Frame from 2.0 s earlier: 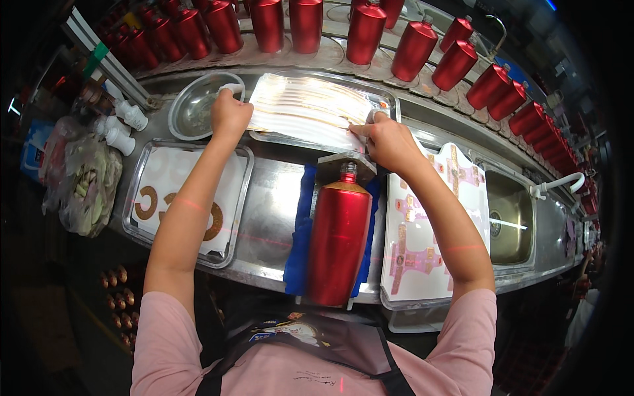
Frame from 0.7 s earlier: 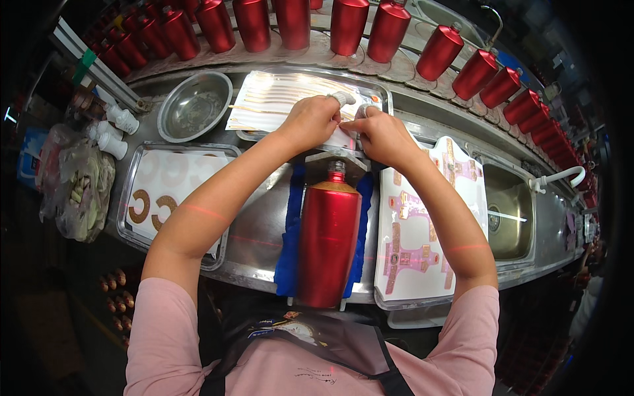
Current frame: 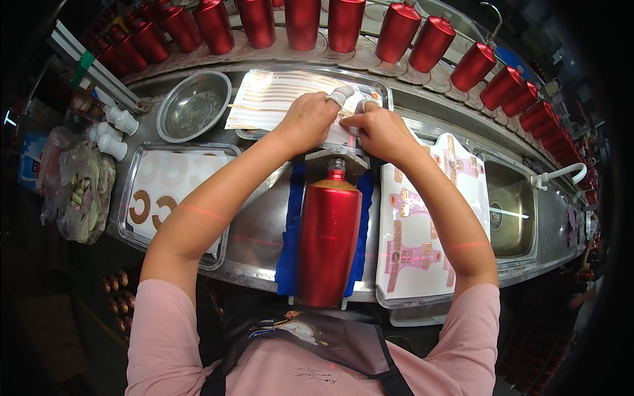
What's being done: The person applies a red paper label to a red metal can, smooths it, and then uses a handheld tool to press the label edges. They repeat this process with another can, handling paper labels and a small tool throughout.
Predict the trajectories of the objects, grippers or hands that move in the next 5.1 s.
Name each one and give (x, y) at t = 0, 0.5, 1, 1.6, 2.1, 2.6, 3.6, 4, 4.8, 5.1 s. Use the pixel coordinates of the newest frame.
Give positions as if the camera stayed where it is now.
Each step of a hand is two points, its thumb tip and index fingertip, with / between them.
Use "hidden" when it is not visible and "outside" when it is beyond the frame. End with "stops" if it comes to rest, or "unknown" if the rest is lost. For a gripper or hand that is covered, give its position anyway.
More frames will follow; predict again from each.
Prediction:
thin gold label strip: (287, 112) (309, 107) (279, 104) (276, 201) (350, 275) (361, 294) (330, 286) (337, 288) stops
small dark squeegee card: hidden hidden (372, 172) (395, 275) (435, 316) hidden hidden (384, 333) stops
left hand: (329, 114)/(342, 93) (308, 109)/(305, 80) (290, 102)/(268, 59) (256, 204)/(282, 141) (293, 279)/(301, 240) (345, 302)/(368, 280) (289, 274)/(283, 246) (317, 289)/(305, 244) (309, 282)/(284, 225) (309, 285)/(285, 225)
right hand: (365, 131)/(343, 124) (370, 134)/(350, 131) (318, 113)/(317, 112) (293, 224)/(300, 210) (411, 283)/(410, 282) (360, 309)/(359, 291) (357, 298)/(364, 299) (363, 296)/(369, 298) (371, 297)/(375, 300) (370, 297)/(373, 299)

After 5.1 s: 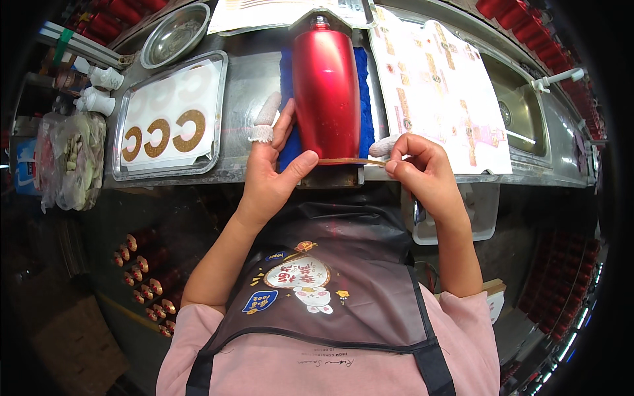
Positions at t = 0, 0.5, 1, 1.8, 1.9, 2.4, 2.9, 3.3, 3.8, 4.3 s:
left hand: (314, 153)/(278, 97) (323, 158)/(289, 102) (320, 157)/(292, 103) (317, 156)/(287, 103) (324, 160)/(292, 105) (323, 158)/(291, 105) (326, 158)/(288, 104) (321, 163)/(290, 111) (304, 185)/(316, 161) (300, 187)/(314, 163)

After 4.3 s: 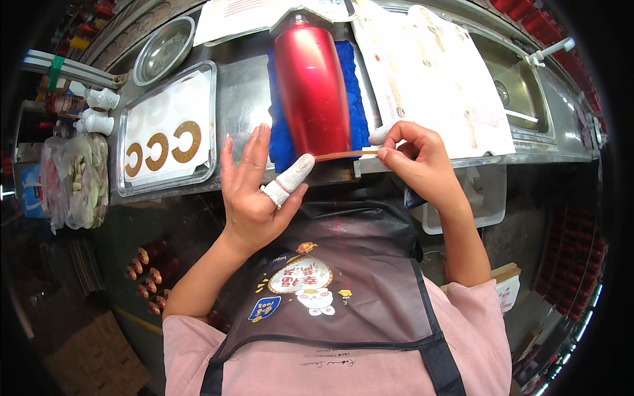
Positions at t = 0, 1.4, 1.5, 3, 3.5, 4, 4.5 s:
left hand: (297, 186)/(308, 161) (303, 184)/(304, 157) (302, 184)/(305, 159) (306, 178)/(323, 156) (307, 178)/(311, 149) (309, 177)/(330, 156) (325, 166)/(306, 113)
right hand: (381, 152)/(389, 154) (373, 159)/(383, 160) (374, 159)/(384, 160) (366, 154)/(376, 155) (369, 156)/(378, 158) (369, 152)/(377, 155) (361, 161)/(369, 162)

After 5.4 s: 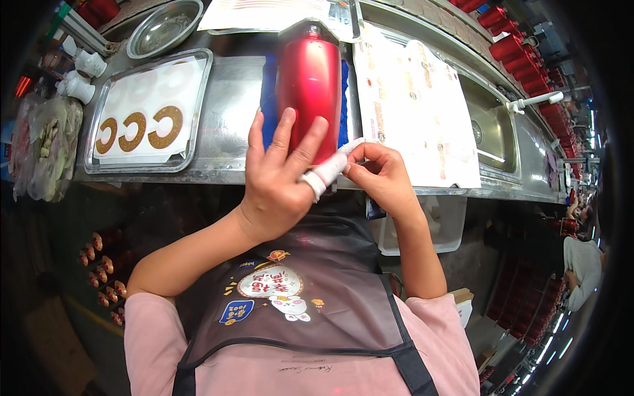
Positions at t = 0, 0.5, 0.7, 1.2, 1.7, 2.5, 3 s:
small dark squeegee card: (374, 208) (379, 216) (379, 213) (371, 213) (381, 216) (373, 217) (360, 212)
left hand: (316, 173)/(331, 151) (283, 189)/(289, 162) (288, 186)/(303, 165) (307, 169)/(315, 124) (282, 190)/(287, 165) (301, 171)/(298, 123) (275, 186)/(286, 160)

